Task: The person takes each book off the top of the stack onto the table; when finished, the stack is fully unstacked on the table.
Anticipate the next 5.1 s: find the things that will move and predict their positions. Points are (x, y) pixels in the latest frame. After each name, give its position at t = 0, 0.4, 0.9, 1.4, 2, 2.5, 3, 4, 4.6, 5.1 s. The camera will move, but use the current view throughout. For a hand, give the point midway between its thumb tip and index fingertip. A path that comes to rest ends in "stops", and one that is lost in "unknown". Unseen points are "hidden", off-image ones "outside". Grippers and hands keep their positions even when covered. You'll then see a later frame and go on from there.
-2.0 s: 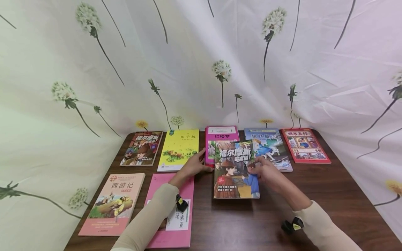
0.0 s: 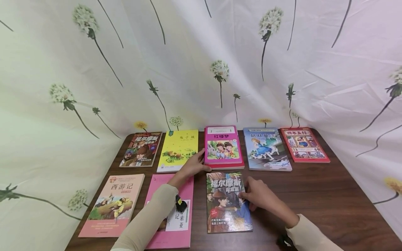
right hand: (233, 192) (232, 191) (233, 189) (236, 170) (235, 148) (231, 141) (228, 143) (228, 145) (230, 146) (229, 141)

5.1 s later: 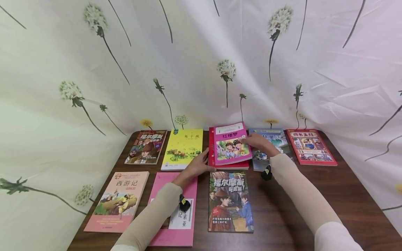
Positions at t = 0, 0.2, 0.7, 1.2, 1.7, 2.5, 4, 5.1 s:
magenta Dream of the Red Chamber book: (232, 144) (234, 143) (236, 142) (239, 141) (246, 142) (259, 149) (286, 178) (284, 204)
right hand: (234, 142) (235, 140) (236, 137) (240, 135) (249, 136) (265, 143) (293, 173) (292, 200)

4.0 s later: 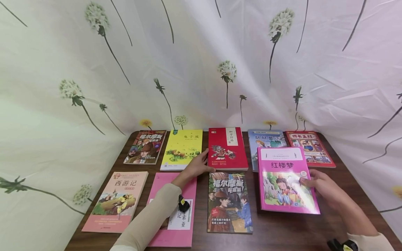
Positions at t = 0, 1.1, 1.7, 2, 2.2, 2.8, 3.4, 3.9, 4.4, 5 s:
magenta Dream of the Red Chamber book: (286, 178) (283, 204) (284, 207) (285, 207) (287, 211) stops
right hand: (292, 174) (291, 201) (292, 206) (291, 208) (291, 206) (277, 179) (251, 155) (238, 146) (231, 147) (231, 148)

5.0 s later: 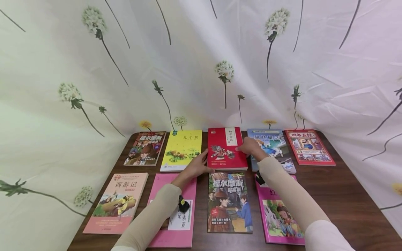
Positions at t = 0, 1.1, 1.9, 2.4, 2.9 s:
red book with white title strip: (227, 147) (227, 147) (229, 144) (235, 142) hidden
right hand: (230, 148) (229, 147) (231, 141) (237, 137) unknown

